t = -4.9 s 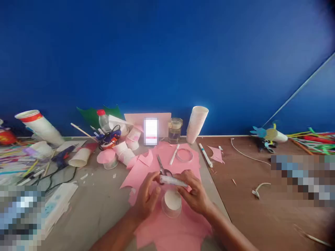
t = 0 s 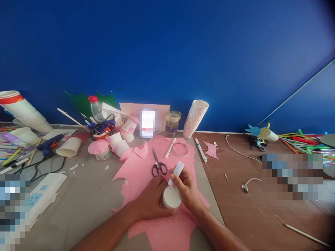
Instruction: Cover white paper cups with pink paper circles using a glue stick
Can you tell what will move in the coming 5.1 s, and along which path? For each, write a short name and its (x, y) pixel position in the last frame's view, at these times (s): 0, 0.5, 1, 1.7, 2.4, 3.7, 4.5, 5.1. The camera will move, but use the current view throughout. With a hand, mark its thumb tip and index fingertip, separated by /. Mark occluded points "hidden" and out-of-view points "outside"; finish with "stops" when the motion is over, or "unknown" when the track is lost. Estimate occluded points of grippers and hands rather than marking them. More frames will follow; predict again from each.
white glue stick: (176, 174) (178, 172) (183, 171) (172, 189) (176, 184) (177, 183) (182, 186) (180, 198)
left hand: (173, 215)/(174, 193) (173, 215)/(175, 193) (172, 217)/(173, 194) (172, 215)/(173, 195) (173, 217)/(176, 190) (172, 213)/(176, 191) (173, 212)/(172, 196) (173, 212)/(174, 200)
right hand: (171, 174)/(174, 175) (173, 173)/(178, 177) (179, 171)/(179, 170) (168, 198)/(167, 193) (171, 191)/(171, 185) (172, 187)/(171, 184) (178, 189)/(177, 189) (173, 205)/(175, 203)

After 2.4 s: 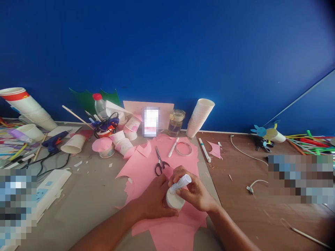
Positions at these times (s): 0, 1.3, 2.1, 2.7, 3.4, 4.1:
white glue stick: (181, 183) (181, 183) (187, 186) (185, 197) (178, 188) (189, 186)
left hand: (177, 216)/(180, 189) (176, 213)/(180, 191) (176, 211)/(176, 195) (177, 212)/(177, 200) (176, 210)/(180, 195) (176, 214)/(176, 197)
right hand: (176, 190)/(176, 185) (177, 187)/(175, 183) (183, 189)/(182, 188) (178, 205)/(180, 203) (174, 192)/(172, 189) (183, 185)/(191, 187)

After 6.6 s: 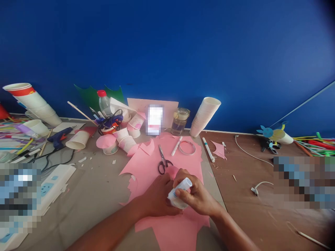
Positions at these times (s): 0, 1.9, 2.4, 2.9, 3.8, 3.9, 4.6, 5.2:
white glue stick: (180, 188) (186, 195) (179, 196) (180, 190) (193, 179) (193, 180) (195, 173) (190, 173)
right hand: (175, 190)/(177, 192) (178, 198)/(182, 199) (173, 199)/(176, 200) (175, 192)/(175, 193) (189, 179)/(193, 183) (189, 180)/(194, 184) (190, 172)/(191, 176) (186, 169)/(188, 174)

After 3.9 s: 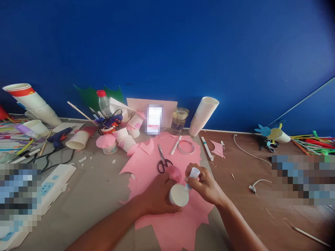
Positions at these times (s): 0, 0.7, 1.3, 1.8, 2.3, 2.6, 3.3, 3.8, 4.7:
white glue stick: (192, 178) (194, 171) (189, 171) (185, 174) (185, 181) (181, 192) (193, 177) (183, 180) (184, 182)
right hand: (188, 178)/(192, 182) (188, 170)/(190, 174) (185, 167)/(187, 173) (182, 169)/(183, 174) (178, 182)/(180, 182) (175, 191)/(176, 191) (187, 177)/(188, 180) (177, 180)/(179, 181) (178, 182)/(181, 185)

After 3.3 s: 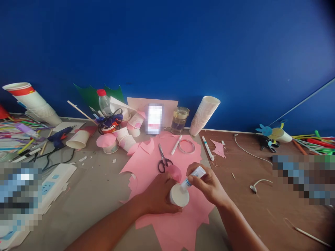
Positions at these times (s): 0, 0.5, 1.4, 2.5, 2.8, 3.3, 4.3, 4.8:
white glue stick: (194, 177) (184, 179) (185, 182) (188, 194) (188, 183) (193, 182) (189, 164) (185, 165)
right hand: (187, 176)/(189, 179) (178, 180)/(179, 181) (179, 182)/(182, 185) (180, 196)/(187, 199) (181, 183)/(183, 185) (188, 185)/(192, 190) (196, 158)/(189, 160) (191, 164)/(183, 162)

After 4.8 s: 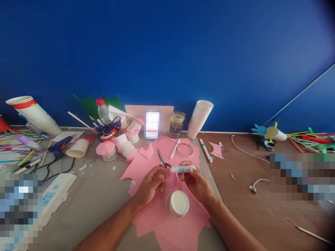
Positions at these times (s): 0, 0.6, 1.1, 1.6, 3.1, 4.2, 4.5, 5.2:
white glue stick: (183, 169) (180, 172) (179, 174) (178, 174) (176, 172) (154, 160) stops
left hand: (164, 173)/(167, 174) (165, 174)/(166, 171) (164, 175)/(166, 174) (165, 177)/(166, 178) (164, 174)/(164, 175) (163, 179)/(163, 170) (162, 174)/(162, 178) (165, 182)/(163, 186)
right hand: (189, 167)/(181, 165) (187, 170)/(179, 169) (186, 172)/(178, 171) (183, 172)/(179, 172) (186, 169)/(174, 169) (178, 171)/(175, 170) (182, 173)/(174, 171) (179, 185)/(166, 167)

